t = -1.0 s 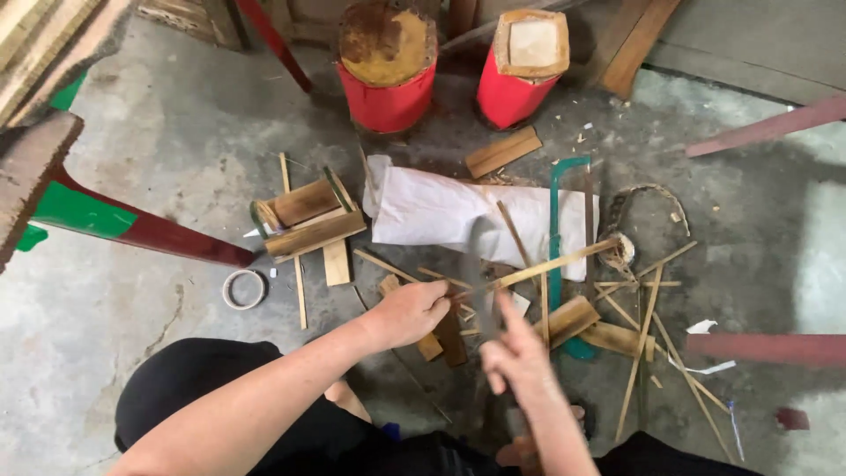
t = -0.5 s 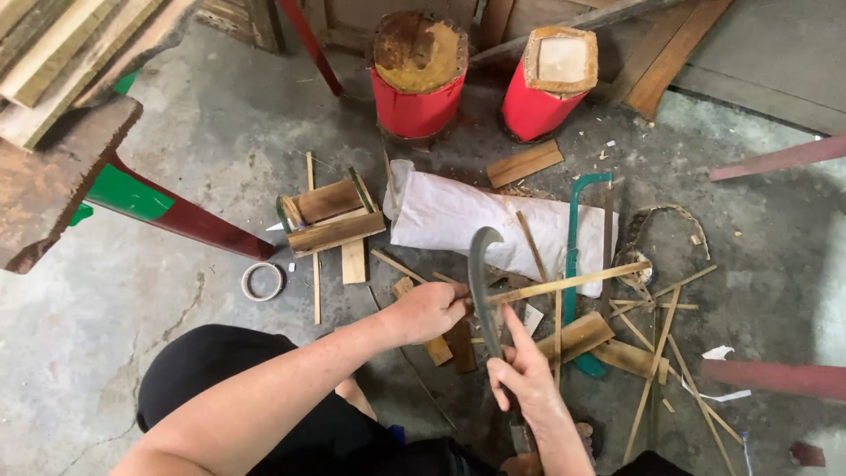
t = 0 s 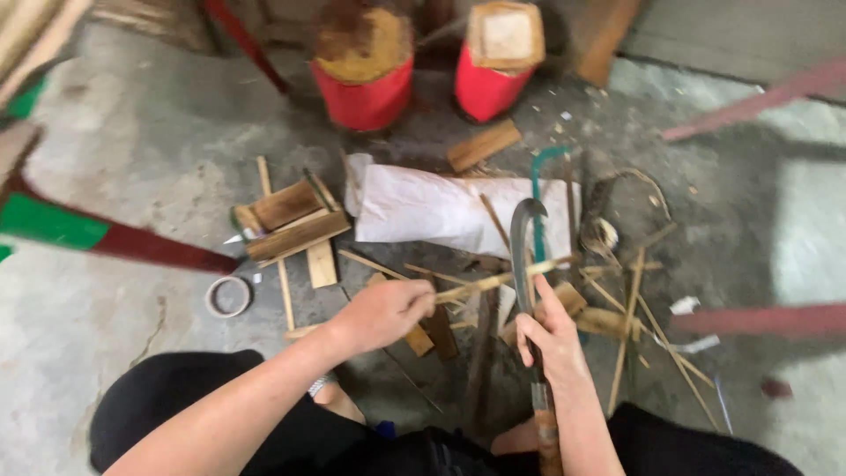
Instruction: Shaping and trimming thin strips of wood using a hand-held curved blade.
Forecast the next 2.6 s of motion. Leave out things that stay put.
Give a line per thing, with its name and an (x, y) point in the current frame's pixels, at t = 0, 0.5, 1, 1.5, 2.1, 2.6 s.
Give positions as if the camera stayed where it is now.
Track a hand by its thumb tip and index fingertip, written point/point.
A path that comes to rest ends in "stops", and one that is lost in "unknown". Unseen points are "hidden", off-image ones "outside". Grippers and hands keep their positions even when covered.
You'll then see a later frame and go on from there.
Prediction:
curved hooked knife: (527, 321) (466, 327) (473, 320) (509, 319) (466, 326) (511, 322)
long thin bamboo strip: (436, 297) (464, 278) (457, 278) (436, 280) (442, 277) (475, 286)
left hand: (431, 295)/(425, 318) (435, 288)/(438, 299) (429, 281)/(427, 303) (426, 287)/(419, 297) (425, 287)/(419, 292) (423, 275)/(422, 268)
right hand: (504, 328)/(522, 271) (467, 343)/(488, 273) (474, 340)/(495, 271) (494, 330)/(514, 264) (474, 342)/(491, 271) (508, 328)/(515, 272)

